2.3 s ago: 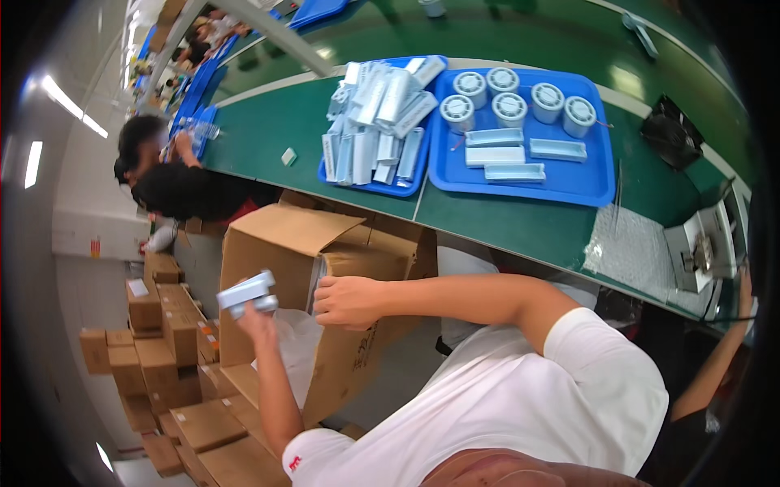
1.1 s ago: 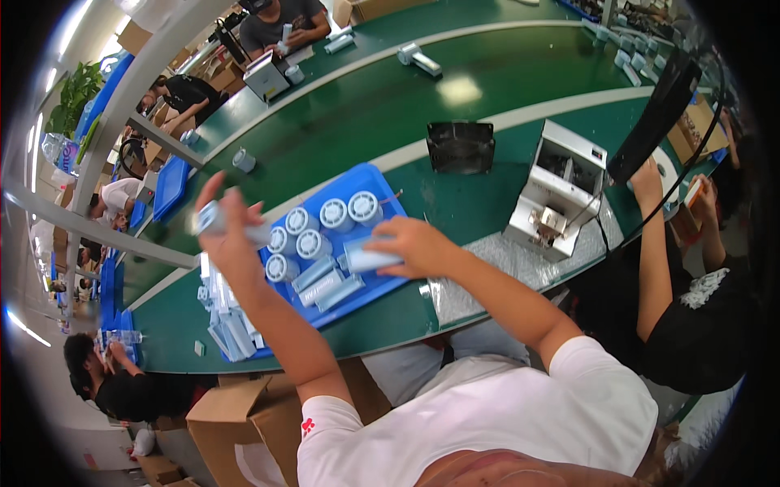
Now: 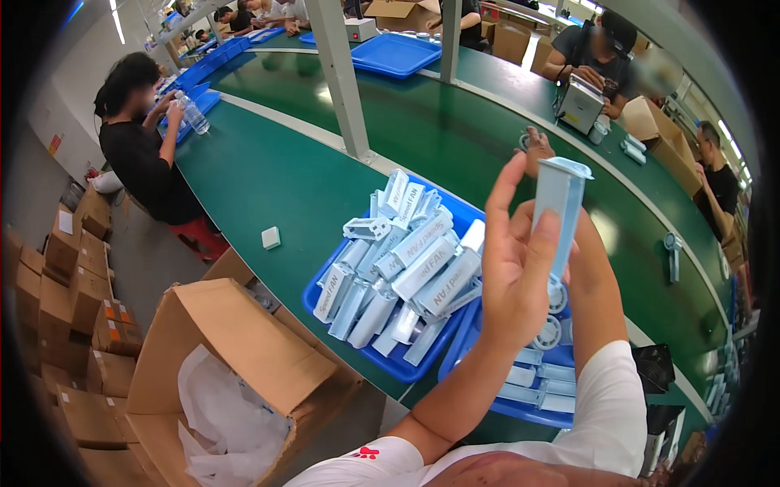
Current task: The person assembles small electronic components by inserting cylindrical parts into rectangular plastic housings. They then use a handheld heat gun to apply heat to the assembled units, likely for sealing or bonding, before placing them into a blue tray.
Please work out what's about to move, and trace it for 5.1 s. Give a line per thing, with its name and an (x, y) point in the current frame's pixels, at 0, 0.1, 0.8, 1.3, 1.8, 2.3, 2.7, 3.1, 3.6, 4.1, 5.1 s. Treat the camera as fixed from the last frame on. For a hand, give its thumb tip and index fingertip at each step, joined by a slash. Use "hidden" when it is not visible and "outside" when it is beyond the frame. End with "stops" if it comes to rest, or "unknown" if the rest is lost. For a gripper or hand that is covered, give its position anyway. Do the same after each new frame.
light blue fan handle housing: (558, 217) (546, 221) (719, 393) hidden hidden hidden hidden hidden hidden hidden hidden
light blue cylindrical fan head: (531, 141) (532, 136) (645, 394) (666, 332) (640, 300) (648, 336) (650, 367) (649, 371) (650, 360) (648, 369) (656, 350)
left hand: (546, 214)/(513, 159) (524, 204)/(507, 164) (678, 339)/(684, 300) (678, 365)/(681, 293) (675, 324)/(669, 264) (656, 369)/(677, 316) (663, 381)/(676, 343) (663, 383)/(668, 357) (668, 366)/(667, 344) (667, 371)/(666, 353) (657, 393)/(677, 328)
right hand: (512, 146)/(524, 123) (523, 147)/(534, 117) (645, 429)/(672, 361) (655, 369)/(715, 336) (721, 371)/(721, 355) unknown

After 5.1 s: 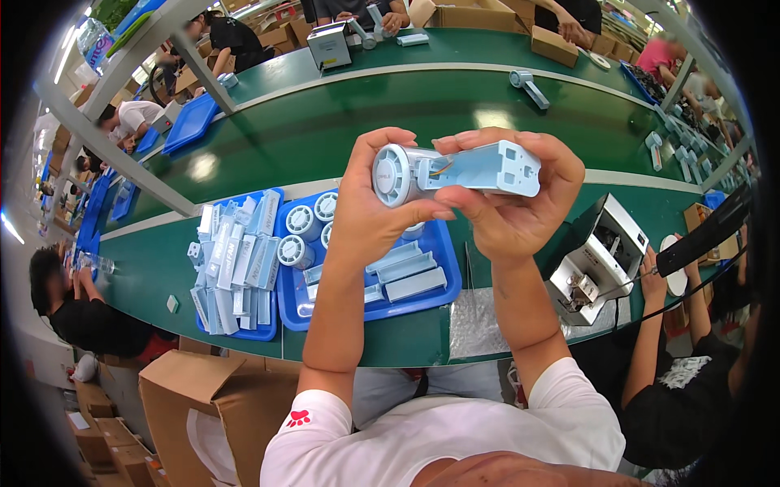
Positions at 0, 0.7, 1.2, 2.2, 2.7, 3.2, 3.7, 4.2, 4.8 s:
light blue fan handle housing: (485, 169) (481, 184) (446, 209) (437, 137) (376, 154) stops
light blue cylindrical fan head: (403, 175) (427, 192) (420, 192) (415, 162) (385, 196) stops
light blue fan handle housing: (394, 257) (394, 257) (394, 257) (394, 257) (394, 257) (390, 255) (495, 138) (501, 140) (440, 170)
light blue cylindrical fan head: hidden hidden hidden (424, 211) (321, 137) (313, 149) (364, 177) (411, 195) (378, 173)
left hand: (454, 212)/(408, 138) (459, 225)/(445, 141) (453, 211)/(444, 158) (425, 234)/(413, 185) (268, 129)/(284, 104) (301, 122)/(284, 110) (385, 159)/(379, 143) (432, 179)/(427, 160) (423, 191)/(390, 142)
right hand: (433, 207)/(521, 137) (452, 223)/(522, 140) (459, 261)/(477, 179) (435, 130)/(445, 101) (407, 162)/(401, 129) (412, 264)/(401, 244) (528, 128)/(475, 94) (527, 133)/(492, 97) (406, 195)/(438, 142)

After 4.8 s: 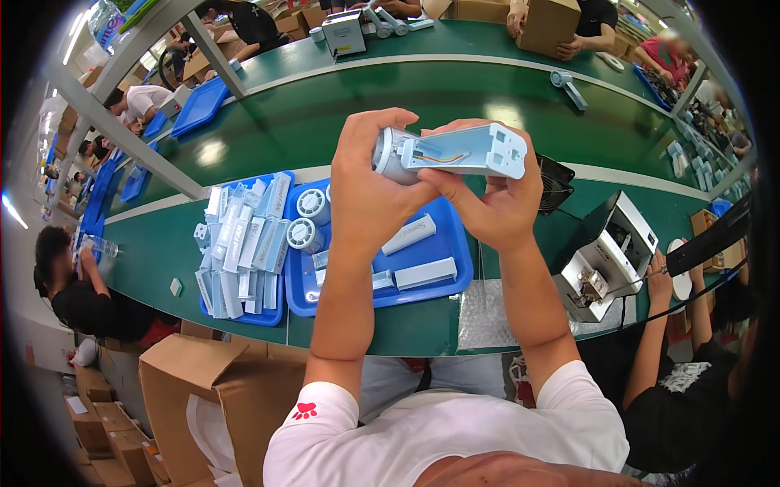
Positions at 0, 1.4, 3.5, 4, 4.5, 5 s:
light blue fan handle housing: (464, 151) (419, 144) (414, 170) stops
light blue cylindrical fan head: (395, 156) (424, 185) (426, 208) stops
light blue fan handle housing: (408, 234) (408, 234) (524, 115) (525, 144) (500, 146) (484, 173)
light blue cylindrical fan head: (380, 206) (380, 206) (381, 172) (398, 178) (412, 190) (399, 165)
left hand: (440, 175)/(409, 124) (386, 184)/(355, 153) (391, 149)/(389, 147) (394, 148)/(404, 153) (424, 180)/(414, 145) (471, 200)/(413, 123)
right hand: (425, 178)/(460, 126) (413, 168)/(416, 144) (569, 109)/(490, 62) (527, 190)/(523, 102) (472, 191)/(498, 112) (428, 206)/(481, 144)

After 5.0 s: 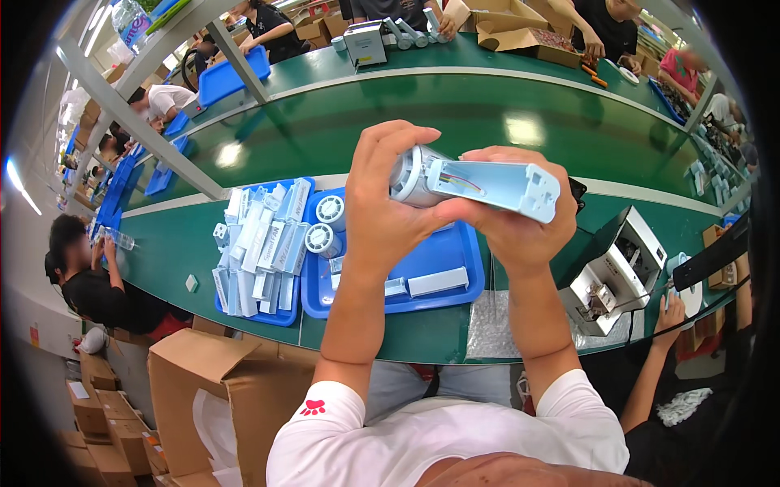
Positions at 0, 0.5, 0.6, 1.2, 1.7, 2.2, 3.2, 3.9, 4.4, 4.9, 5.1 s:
light blue fan handle housing: (494, 186) (495, 188) (498, 185) (489, 200) (424, 186) (421, 211) stops
light blue cylindrical fan head: (416, 177) (420, 182) (422, 184) (420, 193) (414, 231) (431, 249) stops
light blue fan handle housing: (438, 282) (438, 282) (438, 282) (438, 282) (438, 282) (438, 282) (515, 146) (520, 126) (498, 170) stops
light blue cylindrical fan head: hidden hidden hidden hidden hidden (353, 221) (368, 144) (431, 173) (418, 183) stops
left hand: (482, 212)/(430, 137) (475, 202)/(442, 138) (476, 203)/(446, 139) (467, 215)/(457, 148) (394, 196)/(383, 168) (369, 224)/(342, 198) (362, 135)/(358, 123) (439, 169)/(435, 160) (470, 210)/(433, 150) (467, 205)/(438, 133) (467, 211)/(444, 131)
right hand: (441, 216)/(492, 159) (442, 218)/(494, 162) (444, 218)/(496, 162) (431, 230)/(492, 167) (409, 209)/(414, 171) (443, 228)/(467, 220) (472, 185)/(491, 119) (513, 136)/(512, 101) (446, 207)/(473, 148) (451, 197)/(476, 140) (449, 200)/(475, 147)

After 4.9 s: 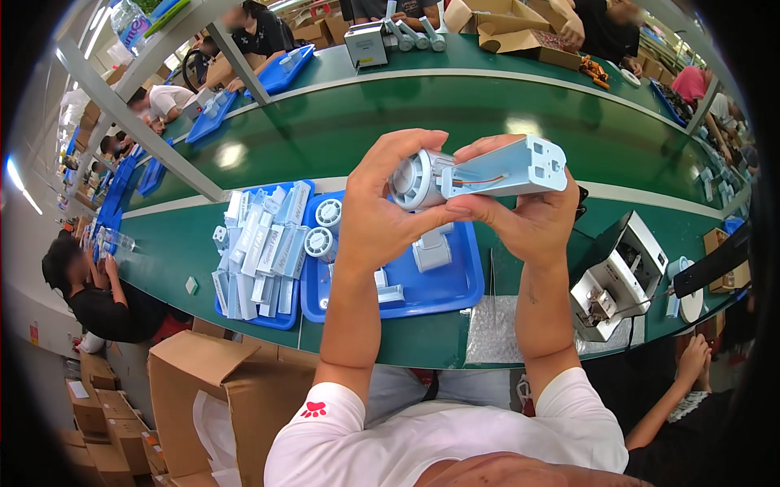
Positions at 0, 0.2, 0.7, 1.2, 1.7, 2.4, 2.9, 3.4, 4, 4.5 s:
light blue fan handle housing: (503, 170) (503, 176) (506, 180) (499, 208) (503, 206) (506, 199) (508, 175) (396, 186) (406, 184) (406, 184)
light blue cylindrical fan head: (419, 180) (420, 184) (424, 178) (422, 179) (425, 178) (435, 177) (426, 164) (393, 237) (396, 221) (396, 221)
light blue fan handle housing: (390, 293) (390, 293) (390, 293) (390, 293) (390, 293) (390, 293) (390, 293) (390, 293) (362, 287) (378, 209)
left hand: (468, 212)/(439, 139) (468, 217)/(446, 136) (462, 210)/(444, 125) (461, 215)/(444, 127) (456, 210)/(449, 127) (469, 199)/(438, 117) (472, 204)/(425, 107) (362, 285)/(350, 260) (361, 286)/(358, 281) (318, 261)/(336, 231)
right hand: (452, 204)/(478, 147) (450, 207)/(477, 154) (447, 208)/(478, 154) (446, 214)/(471, 164) (432, 218)/(471, 166) (436, 213)/(479, 165) (435, 195)/(475, 142) (375, 219)/(391, 169) (370, 268)/(358, 236) (389, 219)/(390, 192)

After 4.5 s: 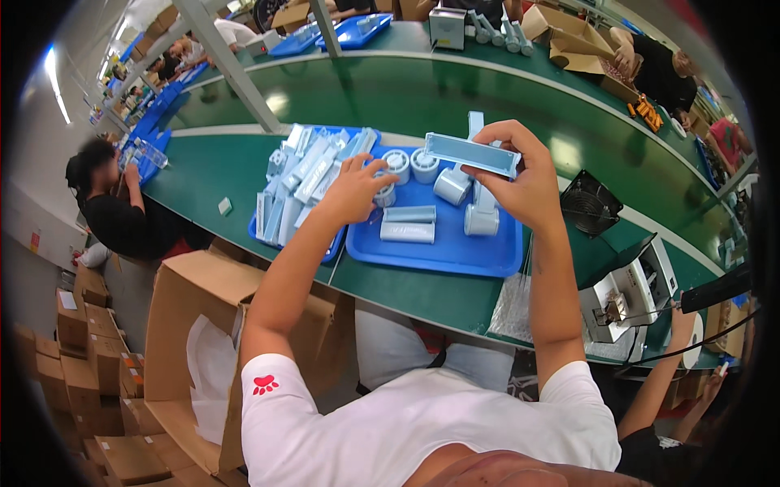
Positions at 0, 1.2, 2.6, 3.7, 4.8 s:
light blue fan handle housing: (472, 155) (600, 133) (622, 176) (616, 190) (602, 157)
light blue cylindrical fan head: (383, 191) (486, 102) (527, 164) (528, 152) (538, 150)
left hand: (370, 205)/(396, 180) (493, 100)/(473, 72) (535, 174)/(539, 139) (540, 179)/(531, 115) (563, 193)/(556, 110)
right hand: (469, 171)/(480, 146) (558, 155)/(580, 136) (606, 207)/(643, 157) (565, 205)/(621, 170) (556, 173)/(608, 140)

